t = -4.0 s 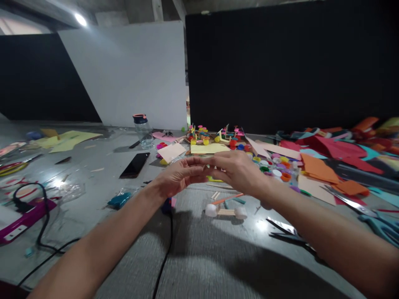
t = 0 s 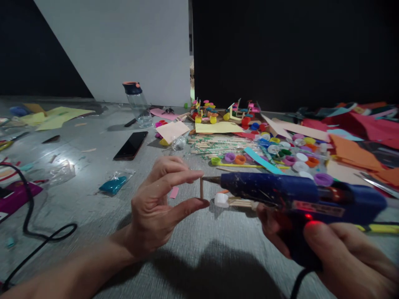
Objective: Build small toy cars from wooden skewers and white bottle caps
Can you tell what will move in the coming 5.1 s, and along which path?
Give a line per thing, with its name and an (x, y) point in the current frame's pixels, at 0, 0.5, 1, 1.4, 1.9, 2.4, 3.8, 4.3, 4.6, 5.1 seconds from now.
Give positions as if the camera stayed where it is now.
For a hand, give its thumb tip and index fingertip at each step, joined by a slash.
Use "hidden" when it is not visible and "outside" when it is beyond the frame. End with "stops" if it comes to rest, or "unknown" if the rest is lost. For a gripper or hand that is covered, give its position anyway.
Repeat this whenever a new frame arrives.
blue hot glue gun: hidden hidden (293, 197) (296, 192) (314, 180) hidden (352, 184) (350, 186) stops
short wooden skewer piece: (201, 188) (201, 188) (203, 185) (205, 177) (216, 165) (251, 153) (251, 156) (250, 157) stops
left hand: (207, 202)/(205, 174) (208, 201)/(204, 175) (210, 198)/(207, 173) (212, 191)/(209, 165) (225, 180)/(223, 152) (256, 168)/(258, 139) (259, 174)/(261, 146) (256, 176)/(256, 147) (257, 177)/(254, 147) (256, 175)/(250, 147)

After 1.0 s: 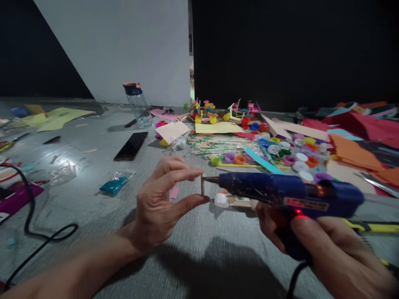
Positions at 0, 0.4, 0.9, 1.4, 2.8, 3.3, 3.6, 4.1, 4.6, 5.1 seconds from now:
blue hot glue gun: (292, 197) (295, 191) (312, 180) hidden (353, 183) (350, 185) (348, 187) (347, 186) (348, 184) (362, 167)
short wooden skewer piece: (203, 185) (205, 177) (215, 166) (250, 153) (250, 156) (249, 157) (248, 157) (247, 157) (245, 157) (239, 154)
left hand: (209, 198)/(206, 173) (211, 191)/(208, 166) (224, 180)/(222, 152) (255, 168)/(257, 140) (258, 174)/(259, 146) (255, 176)/(255, 147) (256, 177)/(253, 147) (255, 175)/(249, 147) (254, 174)/(248, 147) (243, 169)/(246, 142)
right hand: (284, 216)/(279, 243) (281, 211)/(285, 245) (297, 193)/(291, 231) unknown

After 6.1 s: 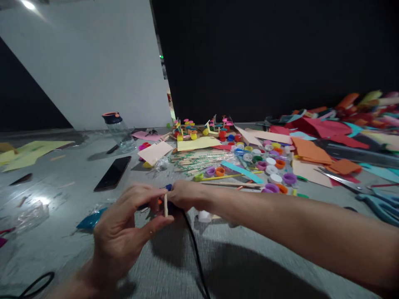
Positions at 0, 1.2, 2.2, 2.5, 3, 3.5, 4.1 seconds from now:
blue hot glue gun: (171, 189) (152, 202) stops
short wooden skewer piece: (166, 205) (205, 223) (204, 220) (204, 211) (210, 212) (208, 213) (208, 216)
short wooden skewer piece: hidden (207, 221) (204, 218) (206, 211) (211, 211) (210, 212) (211, 215)
left hand: (173, 216)/(168, 192) (211, 236)/(208, 210) (212, 234)/(208, 209) (211, 223)/(208, 202) (213, 224)/(217, 204) (213, 228)/(213, 207) (214, 231)/(214, 205)
right hand: (155, 198)/(158, 197) (205, 217)/(217, 228) (203, 214)/(217, 226) (207, 199)/(221, 224) (208, 207)/(224, 225) (208, 210)/(220, 227) (210, 212)/(219, 228)

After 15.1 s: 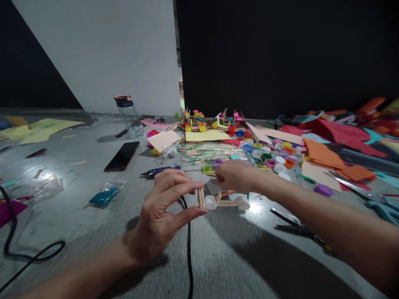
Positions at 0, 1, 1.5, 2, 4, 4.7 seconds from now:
short wooden skewer piece: (199, 198) (206, 208) (206, 210) (204, 209) (212, 198) (277, 193)
short wooden skewer piece: (203, 198) (208, 207) (209, 210) (207, 209) (215, 196) (279, 192)
short wooden skewer piece: hidden (210, 205) (211, 208) (210, 208) (218, 195) (281, 191)
left hand: (205, 210)/(206, 185) (212, 220)/(214, 193) (212, 222)/(213, 197) (209, 221)/(211, 196) (227, 209)/(217, 187) (280, 187)/(291, 200)
right hand: (215, 184)/(222, 185) (208, 199)/(217, 212) (208, 204)/(218, 214) (213, 204)/(224, 216) (240, 198)/(243, 196) (273, 194)/(276, 186)

